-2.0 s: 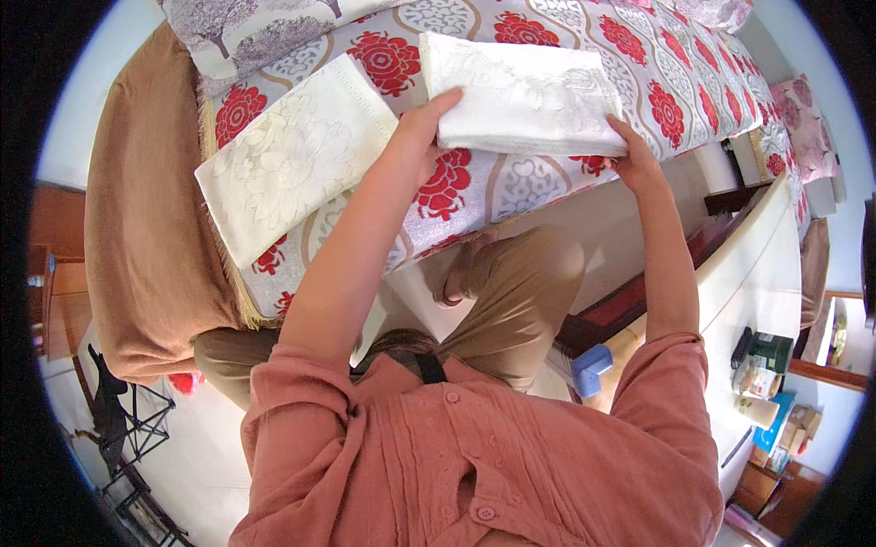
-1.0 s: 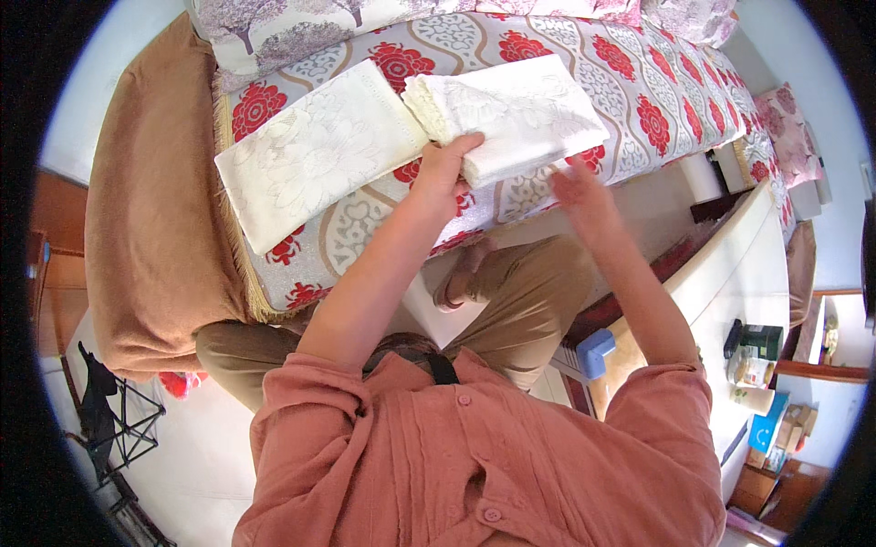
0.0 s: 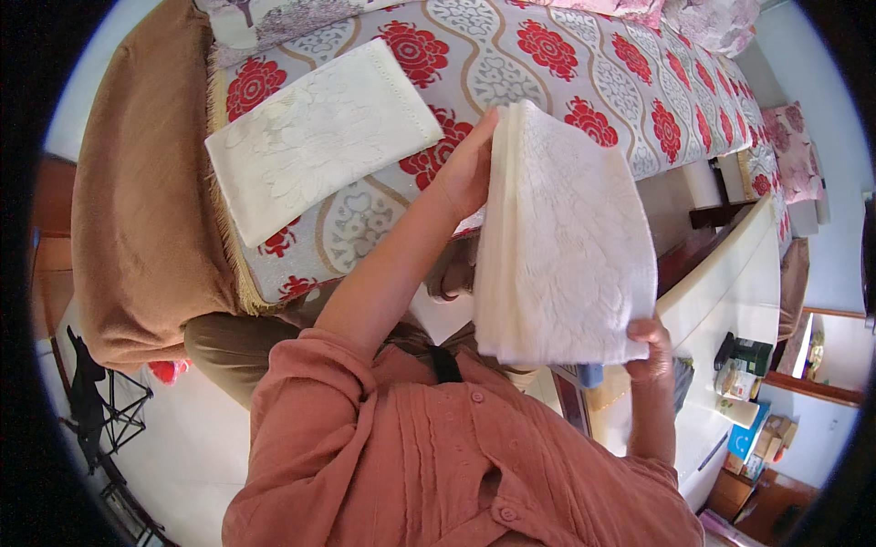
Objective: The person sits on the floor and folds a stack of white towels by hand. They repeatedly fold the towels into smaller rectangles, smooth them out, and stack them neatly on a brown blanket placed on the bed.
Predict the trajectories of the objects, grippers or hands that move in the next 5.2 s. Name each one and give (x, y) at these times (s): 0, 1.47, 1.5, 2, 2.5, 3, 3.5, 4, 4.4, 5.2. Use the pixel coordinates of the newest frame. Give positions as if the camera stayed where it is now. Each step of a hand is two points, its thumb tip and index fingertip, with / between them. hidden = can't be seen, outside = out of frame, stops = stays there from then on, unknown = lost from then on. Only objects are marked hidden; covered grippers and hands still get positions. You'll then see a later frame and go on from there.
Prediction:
stack of folded white towels: (564, 239) (295, 95) (298, 94) (314, 112) (313, 107) (309, 104) (315, 113) (308, 97) (311, 120) (313, 120)
left hand: (488, 104)/(531, 126) (193, 172)/(212, 157) (205, 176)/(221, 163) (226, 174)/(243, 169) (229, 178)/(243, 170) (213, 172)/(230, 162) (218, 184)/(237, 175) (187, 158)/(207, 139) (213, 186)/(229, 173) (294, 118)/(264, 81)
right hand: (631, 328)/(615, 290) outside (401, 13)/(394, 1) (417, 55)/(416, 60) (419, 79)/(431, 55) (417, 106)/(390, 117) (428, 75)/(425, 76) (412, 119)/(383, 119) (415, 73)/(410, 65) (336, 69)/(347, 28)

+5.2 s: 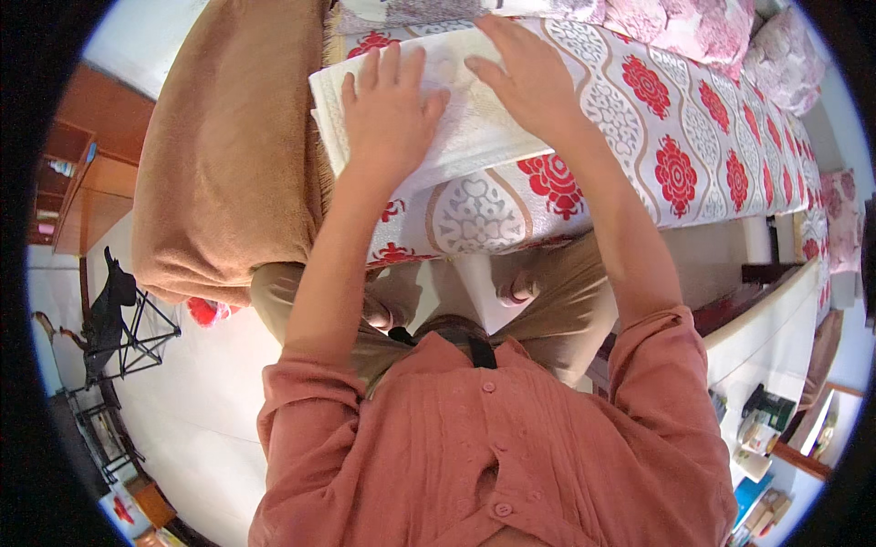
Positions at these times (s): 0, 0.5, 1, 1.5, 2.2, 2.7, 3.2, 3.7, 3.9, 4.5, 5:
stack of folded white towels: (441, 98) (441, 98) (441, 98) (442, 100) (447, 99) (455, 96) (461, 93) (466, 93) (469, 93) (453, 103) (449, 100)
left hand: (433, 95)/(408, 54) (342, 130)/(324, 121) (351, 143)/(357, 142) (363, 152)/(363, 133) (360, 137)/(355, 131) (363, 134)/(365, 133) (345, 132)/(342, 115) (368, 132)/(370, 119) (370, 124)/(369, 115) (353, 173)/(353, 150) (397, 92)/(377, 64)
right hand: (482, 62)/(494, 28) (490, 90)/(502, 53) (499, 87)/(509, 51) (361, 115)/(381, 72) (375, 107)/(389, 72) (366, 112)/(390, 75) (372, 106)/(387, 71) (371, 102)/(389, 68) (369, 98)/(388, 63) (360, 97)/(374, 92) (410, 97)/(405, 70)

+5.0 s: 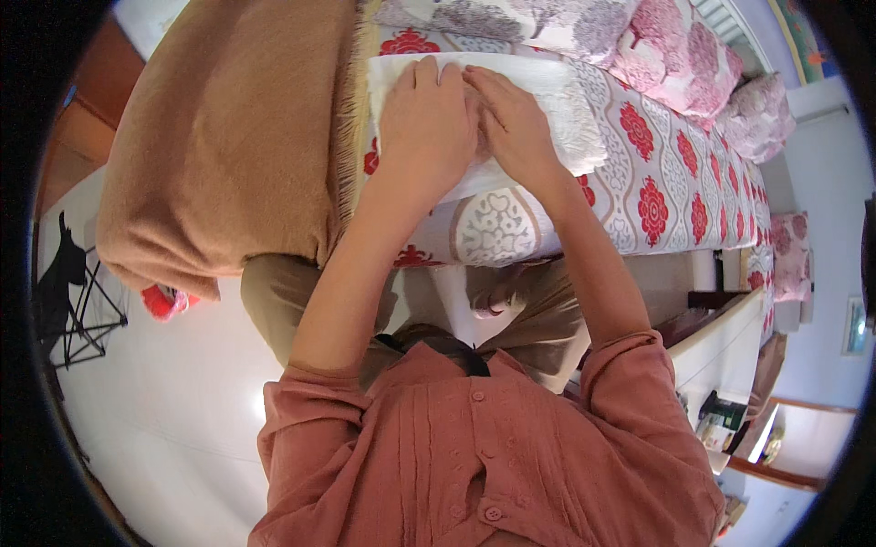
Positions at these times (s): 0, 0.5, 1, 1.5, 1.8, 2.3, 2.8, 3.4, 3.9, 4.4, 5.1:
stack of folded white towels: (485, 120) (485, 120) (485, 120) (485, 120) (485, 120) (485, 120) (492, 114) (519, 127) (522, 121) stops
left hand: (472, 101)/(454, 67) (463, 132)/(451, 85) (480, 166)/(485, 139) (465, 180)/(480, 156) (455, 182)/(478, 152) (457, 185)/(482, 149) (559, 153)/(563, 135) (549, 93)/(545, 90) (568, 109)/(563, 102) (567, 164)/(575, 152) (556, 165)/(568, 145)
right hand: (472, 108)/(469, 79) (523, 124)/(533, 94) (589, 145)/(587, 139) (584, 153)/(582, 154) (591, 155)/(587, 155) (588, 167)/(586, 162) (592, 159)/(584, 157) (590, 160)/(597, 154) (550, 146)/(549, 141) (588, 154)/(581, 157) (571, 163)/(561, 163)

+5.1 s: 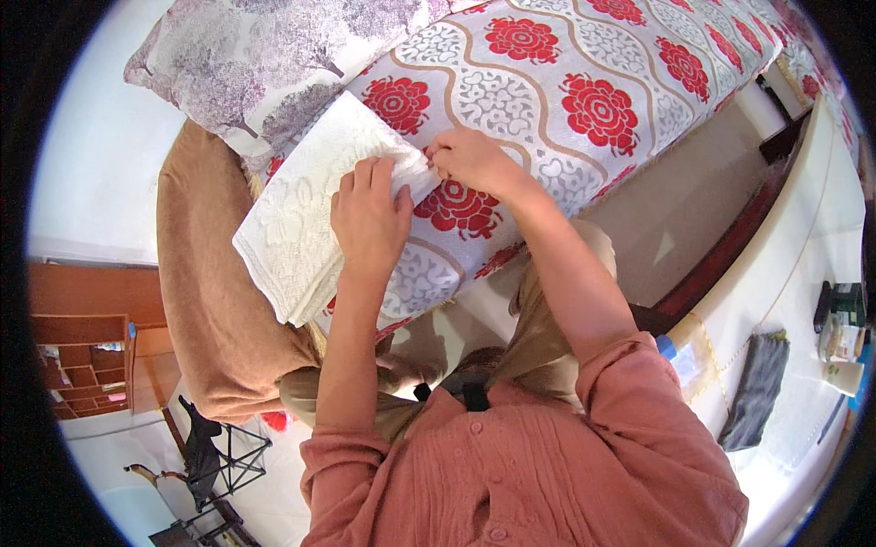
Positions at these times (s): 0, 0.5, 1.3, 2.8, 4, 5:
left hand: (400, 188)/(391, 163) (396, 178)/(387, 158) (309, 149)/(301, 144) (367, 168)/(353, 142) (393, 208)/(401, 159) (318, 206)/(296, 180)
right hand: (435, 159)/(436, 162) (433, 154)/(436, 166) (381, 192)/(380, 185) (427, 160)/(435, 159) (430, 130)/(430, 131) (359, 193)/(349, 156)

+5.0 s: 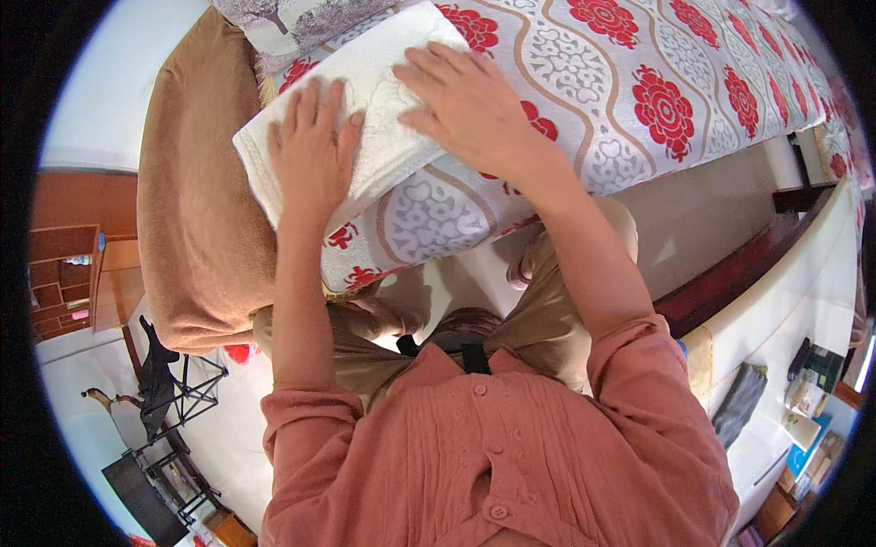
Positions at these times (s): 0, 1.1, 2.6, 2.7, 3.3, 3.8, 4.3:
stack of folded white towels: (370, 109) (353, 114) (348, 126) (348, 126) (348, 121) (350, 123) (343, 128)
left hand: (350, 116)/(330, 81) (325, 195)/(324, 156) (318, 208)/(321, 165) (318, 210)/(318, 164) (312, 193)/(317, 147) (329, 202)/(316, 150) (323, 193)/(305, 144)
right hand: (410, 110)/(407, 66) (429, 136)/(396, 104) (455, 128)/(405, 104) (454, 129)/(405, 103) (442, 113)/(408, 88) (444, 132)/(407, 87) (440, 110)/(399, 83)

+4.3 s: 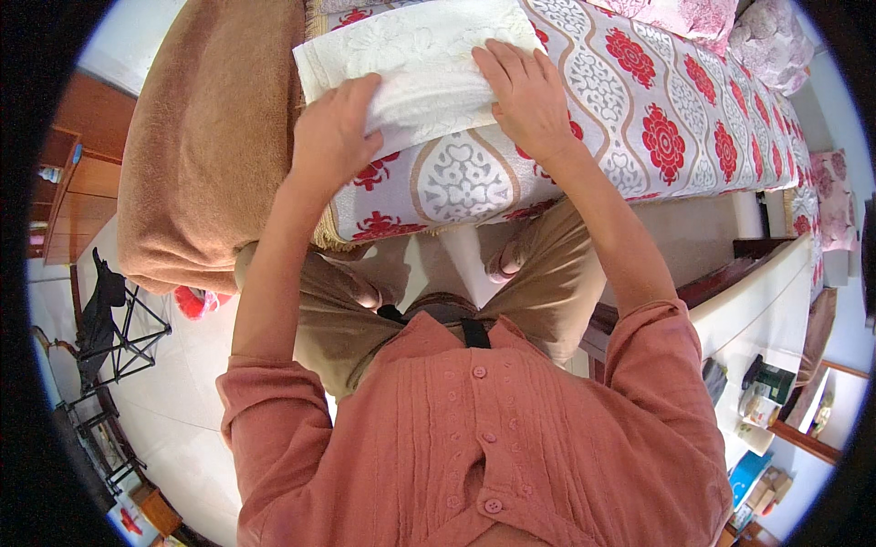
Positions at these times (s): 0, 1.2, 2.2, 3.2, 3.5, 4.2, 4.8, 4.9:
stack of folded white towels: (422, 71) (420, 70) (420, 70) (420, 70) (420, 70) (417, 67) (402, 71) (380, 62)
left hand: (369, 129)/(373, 75) (371, 137)/(389, 78) (383, 141)/(377, 85) (404, 60)/(375, 28) (367, 71)/(335, 44) (349, 92)/(362, 103) (339, 96)/(364, 102) (317, 91)/(349, 90)
right hand: (500, 89)/(480, 54) (509, 97)/(484, 57) (508, 108)/(505, 59) (459, 42)/(481, 11) (458, 51)/(483, 14) (512, 46)/(523, 63) (530, 71)/(522, 77) (522, 63)/(514, 70)

